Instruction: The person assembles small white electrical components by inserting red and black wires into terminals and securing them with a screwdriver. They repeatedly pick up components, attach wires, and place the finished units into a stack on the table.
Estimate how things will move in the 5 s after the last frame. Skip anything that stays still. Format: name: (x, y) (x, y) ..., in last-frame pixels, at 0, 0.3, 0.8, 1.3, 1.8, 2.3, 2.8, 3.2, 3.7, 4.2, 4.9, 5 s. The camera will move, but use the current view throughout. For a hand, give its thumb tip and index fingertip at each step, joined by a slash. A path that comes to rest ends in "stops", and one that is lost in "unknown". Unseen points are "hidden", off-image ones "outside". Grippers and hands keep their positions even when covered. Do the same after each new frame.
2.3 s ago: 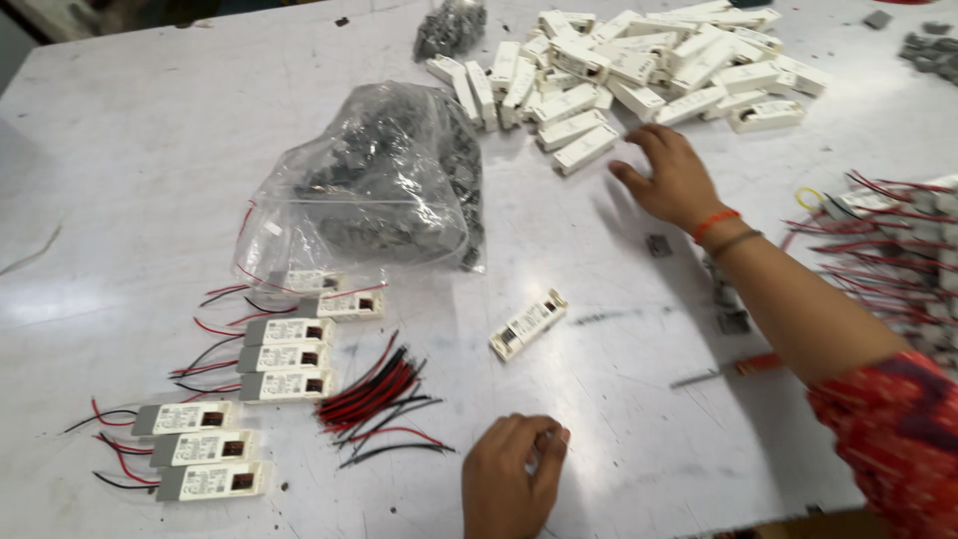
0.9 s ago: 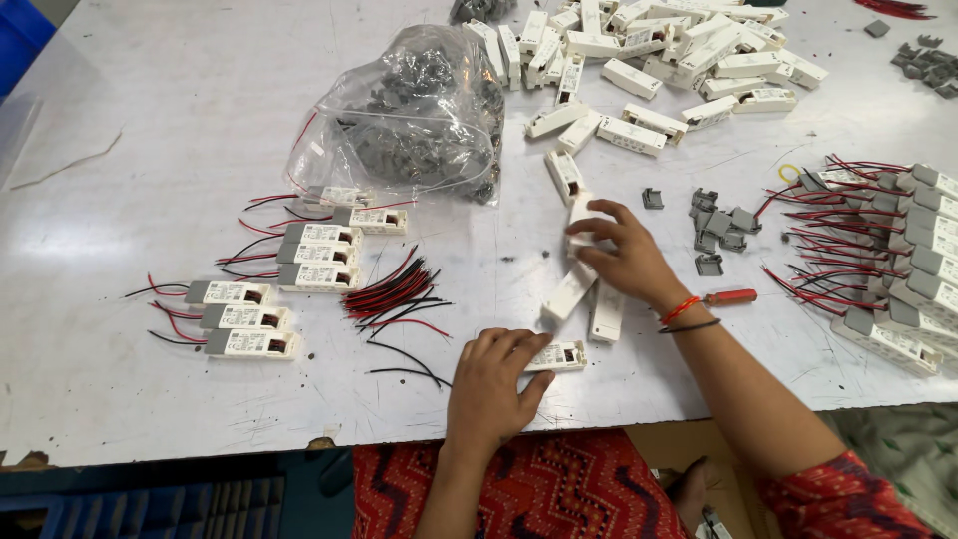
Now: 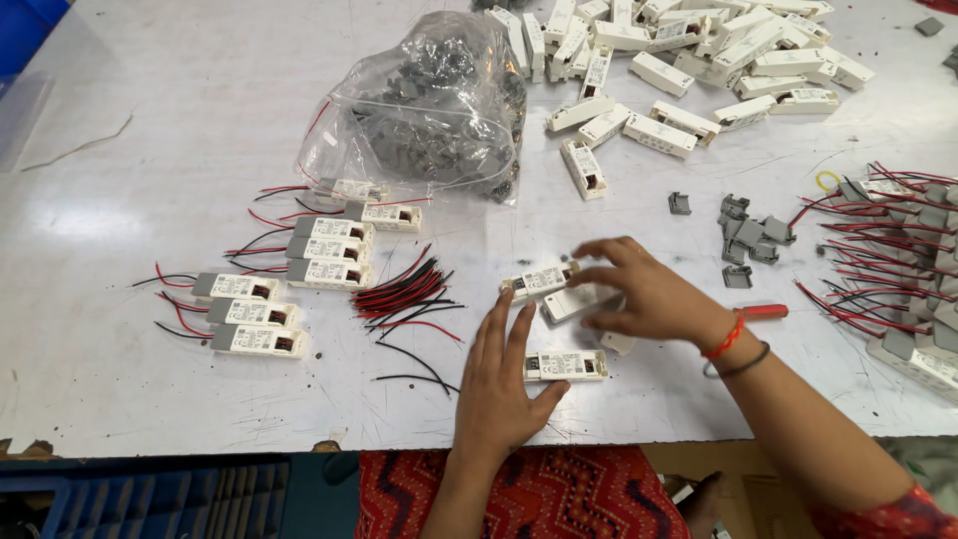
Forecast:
white driver module: (566, 365) (566, 365) (568, 360) (570, 361) (583, 393) (592, 401) stops
white driver module: (576, 299) (569, 304) (551, 330) (557, 334) (577, 363) (582, 370) stops
white driver module: (540, 280) (537, 272) (538, 264) (550, 311) (574, 336) (581, 341) stops
white driver module: (621, 329) (621, 329) (621, 329) (621, 329) (644, 272) (559, 316) stops
white driver module: (582, 168) (582, 168) (582, 168) (582, 168) (582, 168) (582, 168) (579, 196) (564, 292) stops
white driver module: (603, 124) (603, 124) (603, 124) (603, 124) (603, 124) (603, 124) (570, 149) (499, 261) (484, 242) (569, 254) (598, 211) (570, 251)
white driver module: (578, 114) (578, 114) (578, 114) (578, 114) (578, 114) (578, 114) (569, 110) (558, 121) stops
left hand: (565, 384)/(526, 300) (565, 381)/(523, 298) (580, 379)/(526, 308) (582, 388)/(528, 310) (588, 425)/(554, 324) (590, 431)/(552, 314) (597, 438)/(541, 309) (593, 441)/(550, 315) (597, 436)/(554, 317) (597, 440)/(555, 318) (599, 443)/(552, 316) (600, 441)/(549, 314)
right hand: (589, 316)/(571, 281) (594, 315)/(575, 298) (554, 284)/(559, 274) (597, 307)/(577, 293) (664, 278)/(652, 267) (568, 284)/(567, 275) (586, 219)/(581, 197) (593, 303)/(567, 289) (490, 243)/(484, 224) (590, 266)/(574, 229) (589, 226)/(586, 199) (574, 254)/(557, 233)

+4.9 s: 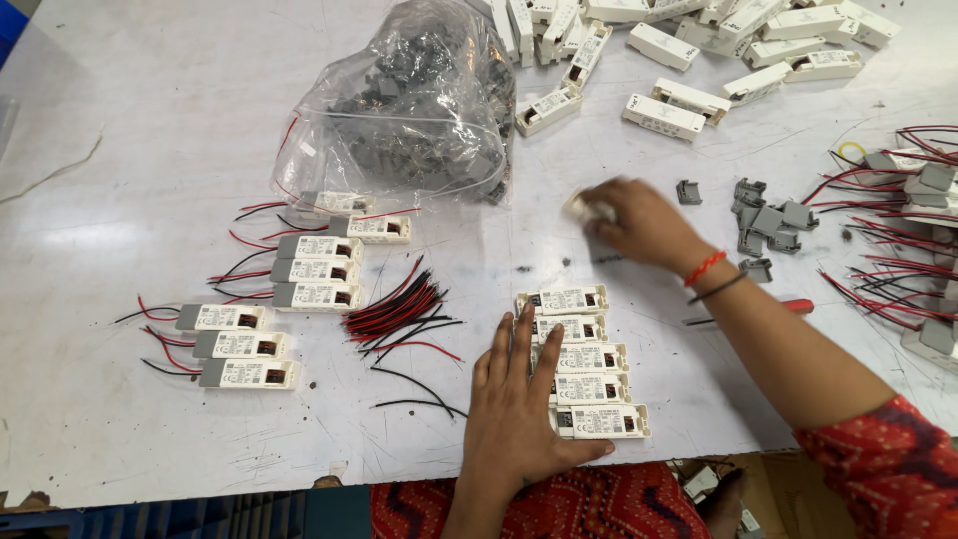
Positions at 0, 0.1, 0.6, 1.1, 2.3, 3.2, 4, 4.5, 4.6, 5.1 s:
white driver module: (593, 210) (565, 255) (558, 276) stops
red-handled screwdriver: (757, 313) (757, 313) (757, 313) (757, 313) (765, 352) (630, 409) (608, 422) (658, 391) (652, 387) (606, 373)
short black wire: (419, 400) (419, 400) (419, 400) (419, 400) (439, 391) (526, 438) (523, 430) (515, 431) stops
short black wire: (419, 383) (419, 383) (419, 383) (419, 383) (419, 383) (419, 383) (419, 383) (419, 383) (424, 379) (523, 391)
left hand: (607, 458)/(550, 326) (607, 456)/(546, 324) (509, 318)/(488, 260) (476, 385)/(480, 309) (442, 397)/(436, 395) (549, 436)/(539, 434) (565, 437)/(557, 440) (435, 380)/(426, 371) (436, 380)/(426, 375) (534, 392)/(527, 389)
right hand: (584, 226)/(579, 196) (569, 259)/(551, 236) (693, 273)/(632, 248) (742, 315)/(646, 277) (803, 378)/(808, 355) (650, 420)/(674, 363) (616, 429)/(632, 383) (681, 395)/(710, 342) (676, 388)/(705, 337) (622, 378)/(639, 328)

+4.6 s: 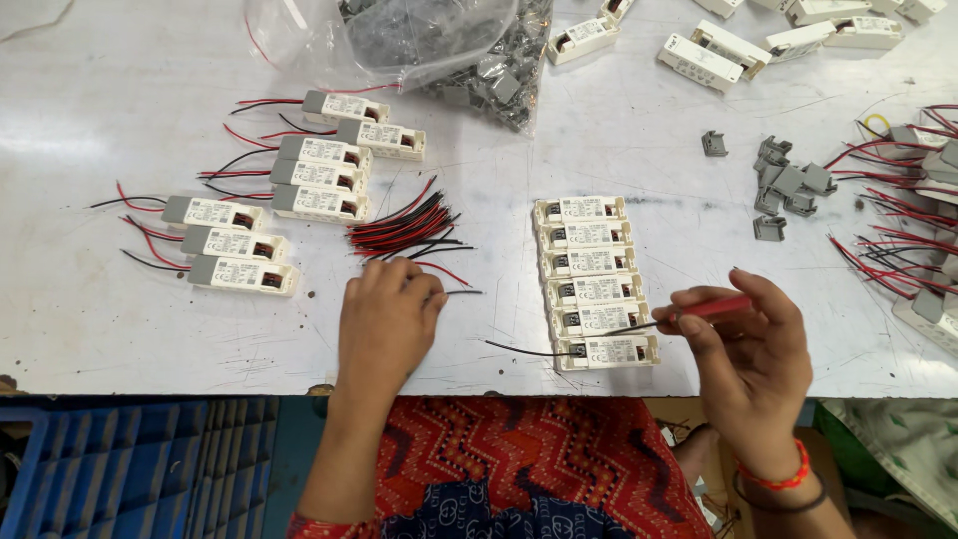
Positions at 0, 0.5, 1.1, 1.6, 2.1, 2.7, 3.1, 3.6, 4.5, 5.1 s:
red-handled screwdriver: (671, 319) (630, 299) (625, 301) (619, 298) (667, 288) (635, 299) (635, 299) (637, 303) (662, 307) (626, 256)
short black wire: (437, 292) (538, 313) (542, 313) (537, 311) (521, 319) stops
short red wire: (431, 265) (431, 265) (431, 265) (431, 265) (430, 264) (554, 311) (559, 312) (570, 305) (546, 301) (546, 301)
left hand: (444, 298)/(434, 293) (546, 317)/(539, 314) (555, 320)/(548, 319) (556, 322)/(549, 320) (446, 282)/(444, 274) (562, 315)/(565, 308) (560, 326)/(562, 320) (562, 322)/(562, 310) (445, 257)/(437, 249) (427, 257)/(431, 249)
right hand: (692, 322)/(733, 273) (641, 309)/(672, 258) (627, 309)/(656, 263) (627, 304)/(652, 256) (687, 294)/(731, 250) (651, 311)/(684, 262) (646, 313)/(675, 263) (641, 315)/(672, 269) (676, 313)/(710, 264) (634, 259)/(661, 210)

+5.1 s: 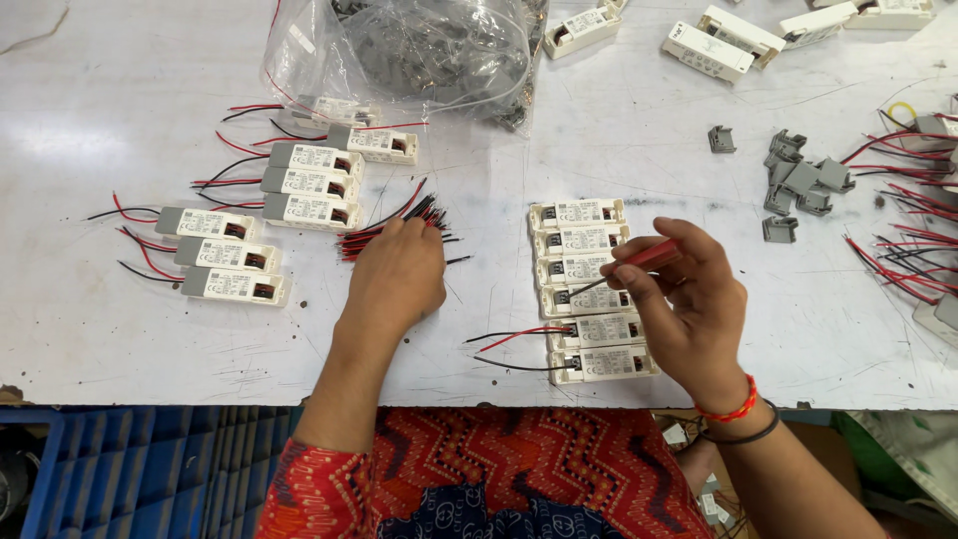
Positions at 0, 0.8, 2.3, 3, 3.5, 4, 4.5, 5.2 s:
red-handled screwdriver: (618, 271) (608, 286) (629, 266) (597, 249) (594, 250) (613, 238) (599, 219) (593, 220)
short black wire: (437, 264) (519, 290) (506, 281) stops
short black wire: hidden hidden (421, 245) (522, 257) (511, 256) (504, 242) stops
short black wire: hidden hidden hidden hidden hidden (438, 269) (504, 226) (525, 248)
left hand: (421, 265)/(425, 256) (542, 306)/(542, 299) (446, 244)/(440, 244) (543, 278)/(541, 271) (532, 268)/(526, 260) (441, 267)/(438, 266) (514, 227)/(514, 222) (536, 250)/(526, 251)
right hand: (630, 270)/(658, 219) (617, 290)/(646, 240) (642, 269)/(675, 218) (599, 251)/(623, 205) (598, 251)/(621, 203) (626, 237)/(658, 188) (607, 214)/(634, 165) (593, 219)/(616, 171)

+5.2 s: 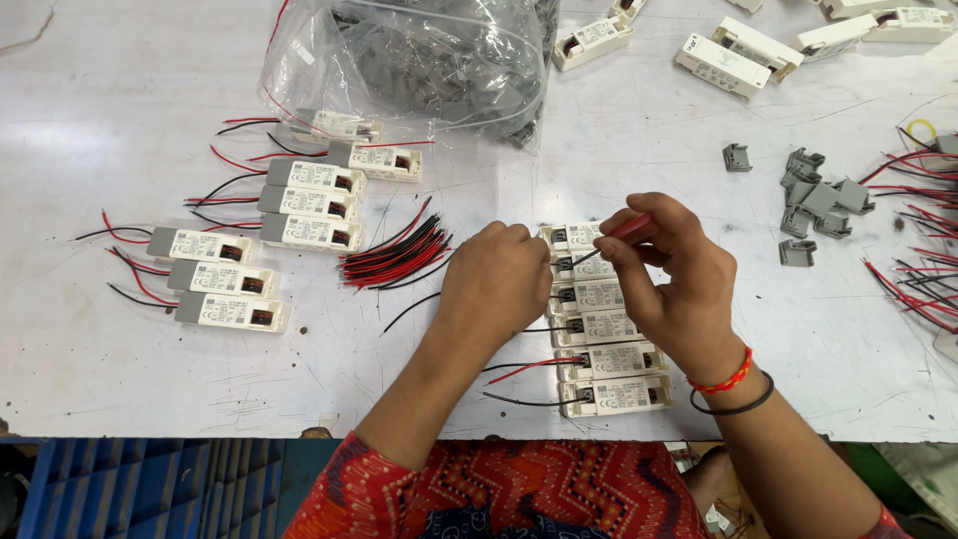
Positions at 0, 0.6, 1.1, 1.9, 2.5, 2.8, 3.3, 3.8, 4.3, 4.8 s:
red-handled screwdriver: (608, 244) (605, 241) (632, 231) (610, 202) (604, 206) (609, 207) (609, 206) (665, 239) (676, 262) (640, 307)
short black wire: (419, 299) (419, 299) (438, 293) (527, 229) (533, 231) (532, 230) (531, 231) (507, 236) stops
short red wire: hidden hidden hidden hidden hidden hidden hidden (405, 255) (421, 270) (562, 345)
left hand: (544, 268)/(533, 269) (547, 267)/(544, 269) (443, 290)/(438, 289) (538, 229)/(532, 235) (540, 230)/(533, 234) (547, 233)/(538, 239) (546, 241)/(543, 236) (425, 254)/(421, 247) (445, 254)/(443, 249) (554, 321)/(555, 309)
right hand: (607, 241)/(634, 194) (605, 239)/(633, 190) (649, 224)/(683, 176) (615, 196)/(644, 147) (604, 200)/(625, 155) (605, 203)/(631, 158) (610, 202)/(634, 155) (686, 236)/(724, 183) (695, 265)/(739, 210) (650, 313)/(681, 265)

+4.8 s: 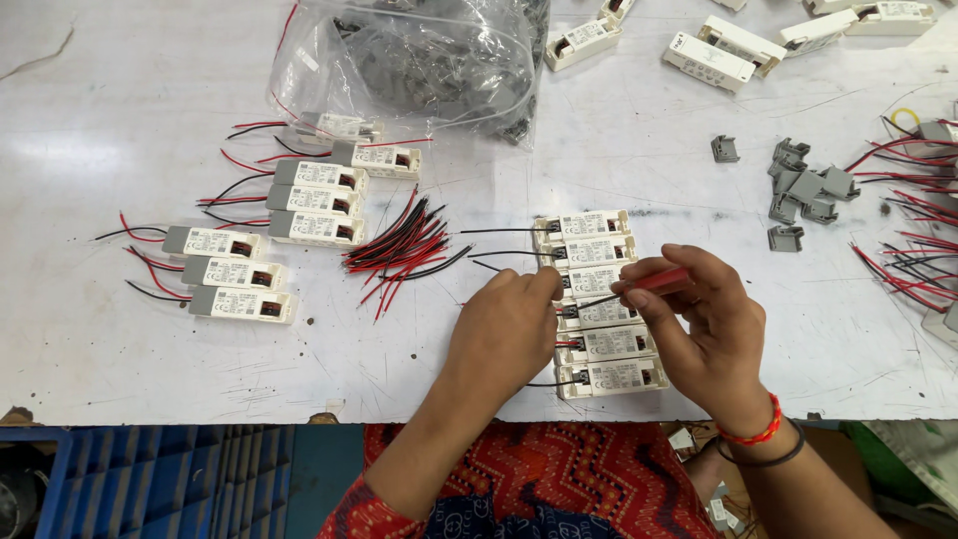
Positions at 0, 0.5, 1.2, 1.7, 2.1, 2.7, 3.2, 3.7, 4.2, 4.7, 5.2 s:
red-handled screwdriver: (629, 290) (627, 291) (617, 293) (620, 289) (645, 274) (610, 256) (606, 259) (600, 258) (596, 259) (605, 252) (623, 235)
short red wire: hidden hidden hidden hidden (411, 262) (532, 281) (543, 281) (547, 282) (547, 283) (540, 282) (505, 293)
left hand: (549, 310)/(550, 298) (558, 306)/(552, 291) (555, 319)/(561, 307) (555, 313)/(549, 302) (420, 260)/(417, 255) (536, 271)/(543, 262) (543, 279)/(542, 270) (548, 284)/(552, 274) (551, 283)/(558, 267) (547, 291)/(540, 277) (389, 285)/(387, 278)
right hand: (639, 297)/(666, 249) (635, 297)/(658, 247) (622, 296)/(644, 248) (627, 292)/(651, 242) (664, 275)/(694, 227) (620, 255)/(643, 208) (608, 260)/(629, 213) (604, 257)/(624, 212) (599, 259)/(619, 213) (610, 253)/(633, 202) (630, 229)/(658, 187)

